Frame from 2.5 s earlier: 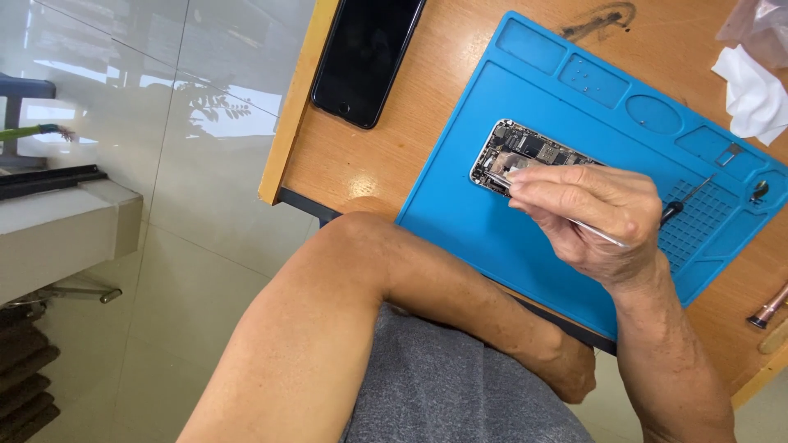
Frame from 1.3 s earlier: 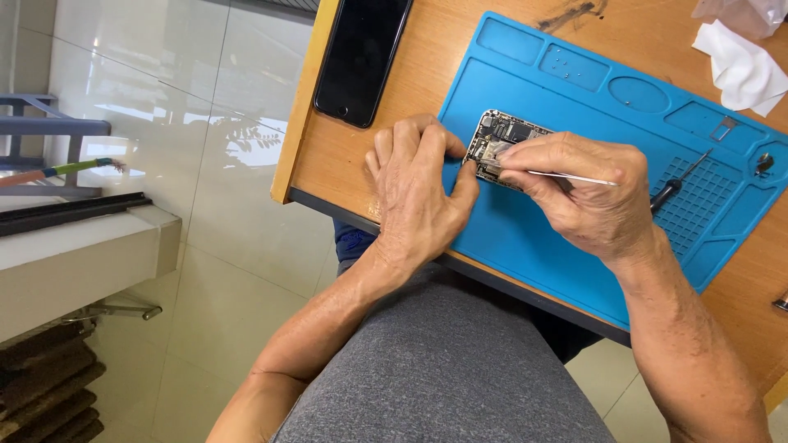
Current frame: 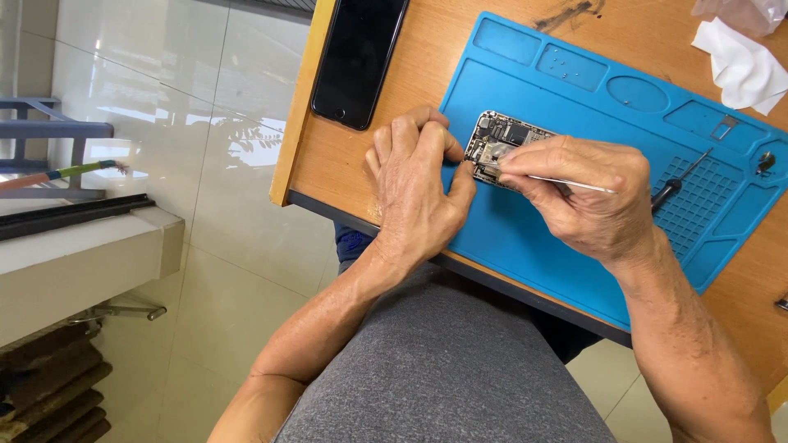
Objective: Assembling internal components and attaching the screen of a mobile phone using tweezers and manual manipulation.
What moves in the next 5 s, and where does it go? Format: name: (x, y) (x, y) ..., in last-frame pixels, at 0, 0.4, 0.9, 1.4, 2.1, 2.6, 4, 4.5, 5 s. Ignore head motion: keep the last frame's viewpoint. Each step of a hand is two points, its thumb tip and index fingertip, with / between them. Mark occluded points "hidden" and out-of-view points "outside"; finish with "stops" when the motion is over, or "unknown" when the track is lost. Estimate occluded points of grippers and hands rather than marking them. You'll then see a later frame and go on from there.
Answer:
left hand: (465, 171)/(451, 162) (466, 171)/(453, 165) (467, 170)/(452, 166) (466, 167)/(452, 166) (464, 169)/(454, 168) (462, 170)/(454, 168) (612, 366)/(602, 360) (609, 362)/(606, 359) (608, 380)/(593, 385)

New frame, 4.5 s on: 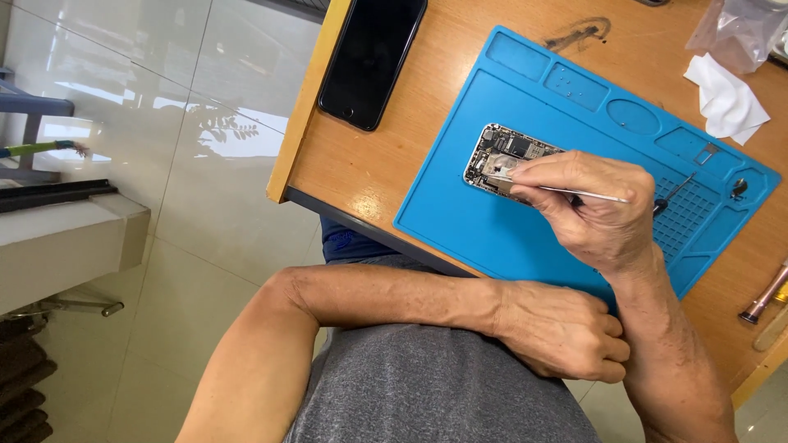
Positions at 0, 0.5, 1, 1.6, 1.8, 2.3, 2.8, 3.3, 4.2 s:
left hand: (597, 368)/(595, 364) (586, 384)/(572, 388) (588, 388)/(575, 390) (590, 393)/(581, 394) (590, 390)/(579, 394) (588, 391)/(578, 393) (591, 394)/(577, 395) (591, 393)/(579, 395) (583, 389)/(576, 391)
right hand: (509, 186)/(517, 179) (502, 193)/(508, 184) (506, 192)/(511, 186) (510, 189)/(514, 186) (506, 194)/(512, 184) (510, 193)/(516, 183) (526, 189)/(527, 183) (515, 182)/(520, 170) (510, 178)/(513, 168)

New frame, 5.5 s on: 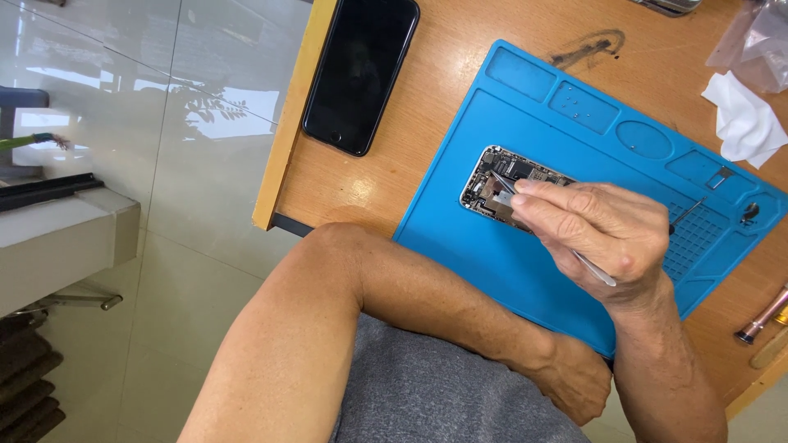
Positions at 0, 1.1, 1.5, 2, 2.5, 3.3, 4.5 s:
silver metal tweezers: (553, 229) (556, 231) (566, 219) (582, 216) (585, 210) stops
right hand: (518, 213)/(517, 206) (520, 216)/(518, 206) (528, 197)/(527, 193) (545, 190)/(545, 185) (551, 182)/(548, 182) stops

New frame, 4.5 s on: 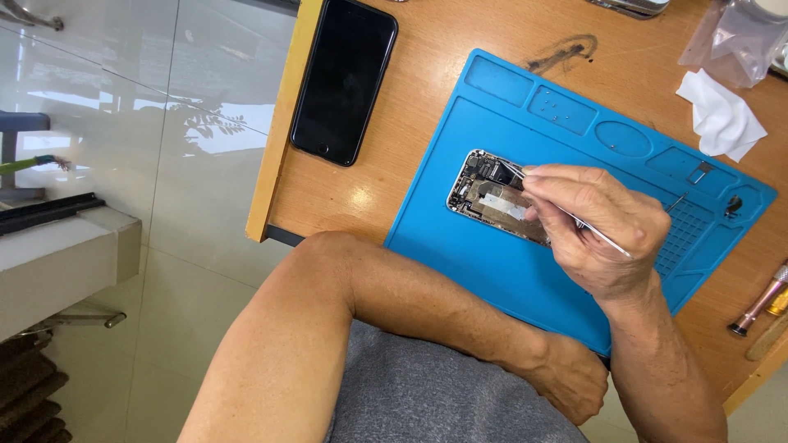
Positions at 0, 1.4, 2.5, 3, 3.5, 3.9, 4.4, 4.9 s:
right hand: (532, 185)/(529, 185) (549, 179)/(542, 186) stops

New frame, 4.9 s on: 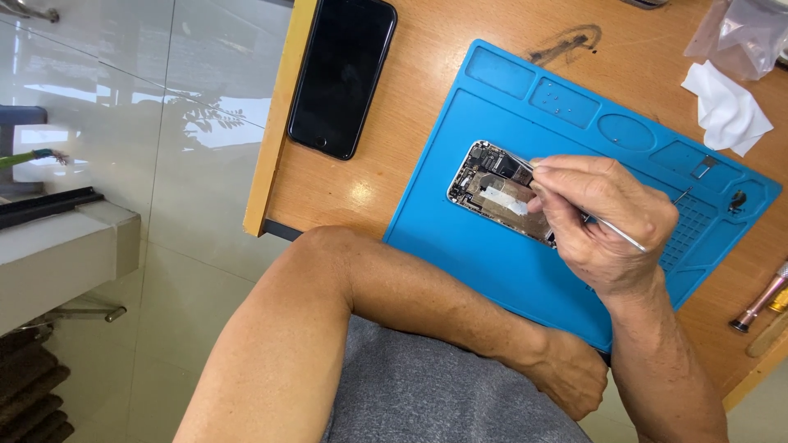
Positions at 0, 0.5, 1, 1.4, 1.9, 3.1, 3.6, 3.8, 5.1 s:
opened phone chassis with exposed circuit board: (515, 194) (515, 194) (515, 194) (515, 194) (515, 194) (512, 194) (514, 196) (521, 196) (529, 204)
left hand: (577, 383)/(566, 387) (578, 384)/(567, 388) (576, 385)/(567, 388) (577, 382)/(568, 388) (580, 384)/(569, 389) (579, 383)/(566, 387) (587, 391)/(575, 403) (544, 318)/(541, 297) (501, 246)/(504, 142)

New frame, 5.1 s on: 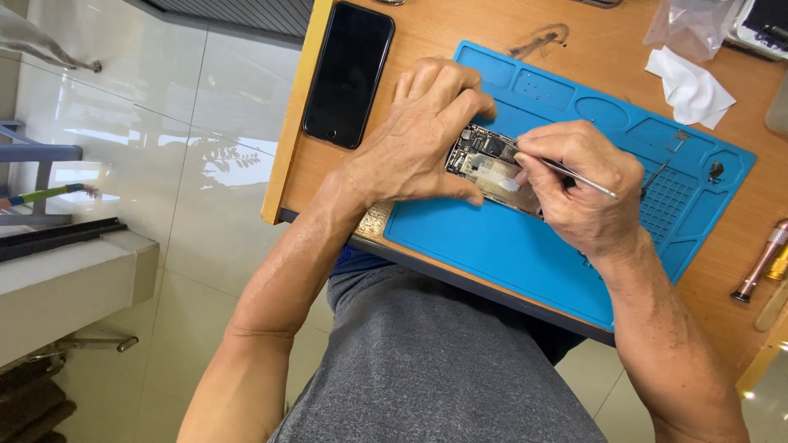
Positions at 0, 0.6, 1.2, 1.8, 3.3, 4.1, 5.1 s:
silver metal tweezers: (561, 170) (560, 165) (558, 166) (557, 167) (563, 164) (564, 165) (610, 128)
opened phone chassis with exposed circuit board: (512, 172) (510, 172) (509, 171) (510, 170) (506, 168) (507, 172) (527, 160)
left hand: (490, 210)/(486, 120) (487, 210)/(476, 126) (490, 209)/(477, 126) (491, 210)/(477, 126) (484, 209)/(479, 128) (488, 210)/(483, 130) (499, 173)/(468, 143)
right hand: (520, 151)/(521, 152) (519, 148)/(521, 150) (519, 148)/(520, 150) (519, 149)/(518, 149) (520, 147)/(522, 148) (524, 146)/(522, 149) (567, 118)/(565, 117)

